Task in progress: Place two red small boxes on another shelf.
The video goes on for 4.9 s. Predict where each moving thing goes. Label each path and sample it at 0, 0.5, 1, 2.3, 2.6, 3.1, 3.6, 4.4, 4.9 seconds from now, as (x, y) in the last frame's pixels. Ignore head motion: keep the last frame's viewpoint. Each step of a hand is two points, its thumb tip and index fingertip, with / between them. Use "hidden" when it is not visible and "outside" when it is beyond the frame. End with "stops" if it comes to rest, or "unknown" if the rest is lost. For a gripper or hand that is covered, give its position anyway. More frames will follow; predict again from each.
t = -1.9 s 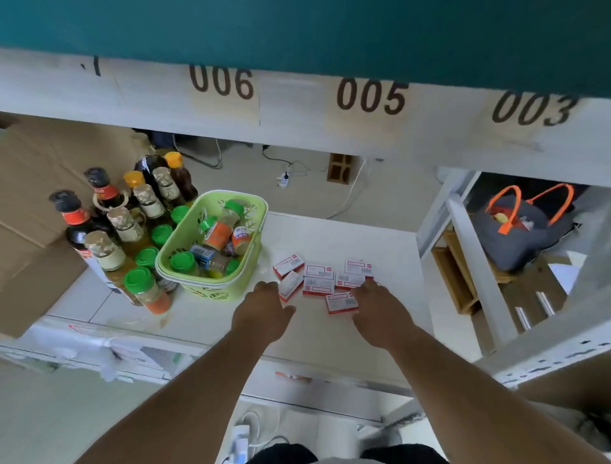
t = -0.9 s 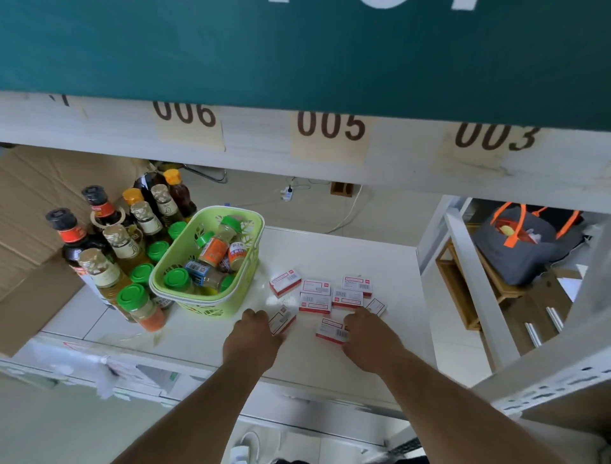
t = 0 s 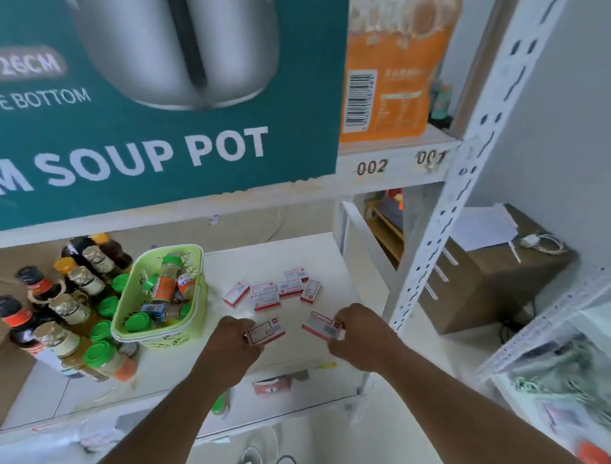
small red and white box: (264, 332) (467, 437) outside outside outside outside outside outside outside
small red and white box: (322, 326) outside hidden hidden outside outside outside outside outside
left hand: (261, 344)/(256, 322) (454, 456)/(451, 415) outside outside outside outside outside outside outside
right hand: (330, 340)/(334, 326) outside unknown

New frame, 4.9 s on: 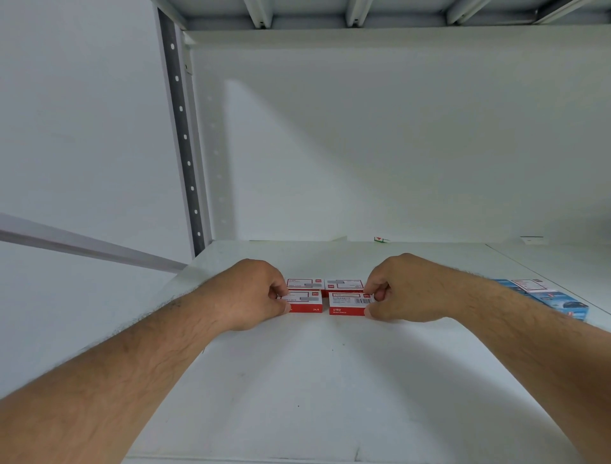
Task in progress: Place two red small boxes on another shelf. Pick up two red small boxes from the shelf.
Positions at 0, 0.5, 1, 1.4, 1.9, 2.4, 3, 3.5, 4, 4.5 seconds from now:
left hand: (290, 304)/(289, 298) (295, 301)/(292, 294) (296, 301)/(293, 294) (295, 303)/(295, 274) (285, 327)/(274, 281) outside/(302, 374) unknown
right hand: (364, 307)/(362, 297) (359, 305)/(359, 291) (359, 306)/(361, 293) (357, 309)/(359, 284) (341, 336)/(346, 321) (416, 457)/(364, 359) unknown

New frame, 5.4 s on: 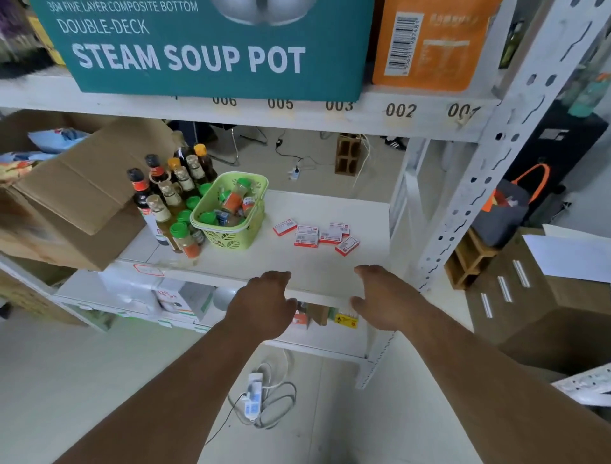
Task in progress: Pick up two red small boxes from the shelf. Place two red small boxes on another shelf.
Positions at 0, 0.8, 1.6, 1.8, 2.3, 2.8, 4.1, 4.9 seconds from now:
small red and white box: (347, 246) (347, 246) (340, 251) (337, 253) (334, 255) (344, 259) hidden hidden
left hand: (296, 294)/(291, 265) (293, 257)/(290, 240) (301, 253)/(305, 237) (302, 248)/(302, 234) (301, 253)/(299, 239) (298, 246)/(307, 234) unknown
right hand: (351, 296)/(356, 270) (342, 262)/(351, 249) (348, 255)/(347, 246) (349, 254)/(346, 242) (341, 258)/(341, 248) (351, 261)/(355, 256) unknown

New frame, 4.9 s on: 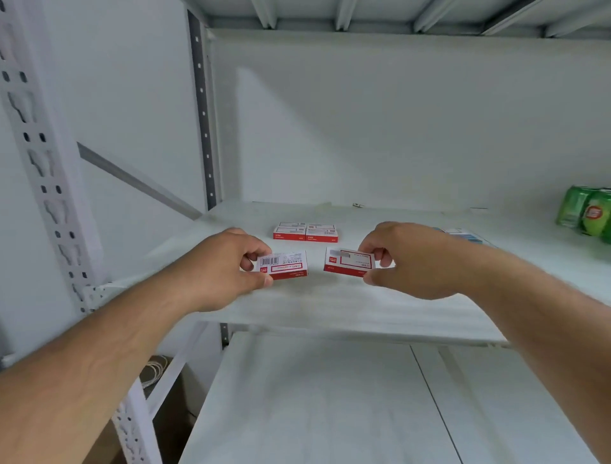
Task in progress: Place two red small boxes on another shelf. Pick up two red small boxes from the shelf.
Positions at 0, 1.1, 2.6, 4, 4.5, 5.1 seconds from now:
small red and white box: (284, 266) (287, 238) (289, 232) (347, 276) hidden hidden
small red and white box: (348, 263) (322, 242) (316, 236) (383, 275) hidden hidden
left hand: (272, 276)/(275, 254) (281, 246)/(282, 237) (285, 228)/(282, 208) (239, 406)/(187, 342) unknown
right hand: (361, 270)/(358, 255) (330, 248)/(333, 243) (324, 231)/(328, 222) (264, 393)/(244, 312) unknown

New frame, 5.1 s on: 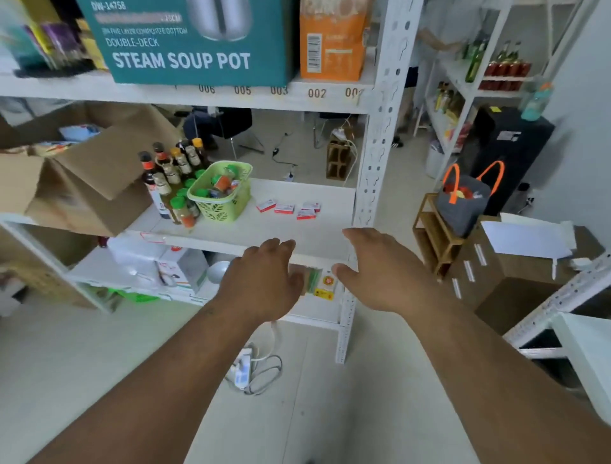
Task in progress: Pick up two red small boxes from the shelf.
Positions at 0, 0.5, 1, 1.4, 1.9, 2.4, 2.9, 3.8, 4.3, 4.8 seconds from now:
small red and white box: (284, 209) (284, 209) (284, 209) (284, 209) (284, 209) (284, 209) (287, 209) (282, 219) (273, 218) (268, 212)
small red and white box: (306, 214) (306, 214) (306, 214) (306, 214) (306, 214) (306, 214) (302, 215) (299, 220) (297, 221) (294, 221)
left hand: (301, 270)/(292, 237) (231, 259)/(225, 235) (239, 230)/(237, 212) (269, 220)/(266, 204) (268, 206)/(266, 194) (274, 205)/(275, 193) (275, 208)/(282, 206) (278, 219)/(277, 213) (267, 217)/(266, 207) (258, 211)/(264, 207)
right hand: (334, 262)/(345, 233) (283, 251)/(294, 227) (278, 227)/(290, 212) (303, 219)/(312, 208) (300, 214)/(308, 206) (305, 215)/(309, 205) (309, 214)/(308, 210) (308, 220)/(306, 212) (300, 220)/(304, 215) (294, 222)/(304, 218)

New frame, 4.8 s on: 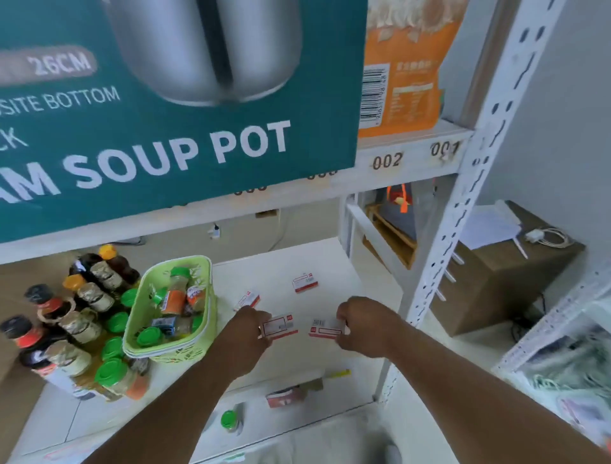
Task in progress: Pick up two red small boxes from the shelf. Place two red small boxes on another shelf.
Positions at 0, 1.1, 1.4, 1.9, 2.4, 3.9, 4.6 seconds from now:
small red and white box: (279, 327) outside outside outside outside outside outside
small red and white box: (327, 328) hidden hidden hidden hidden outside outside
left hand: (271, 338)/(274, 326) outside outside outside outside outside outside

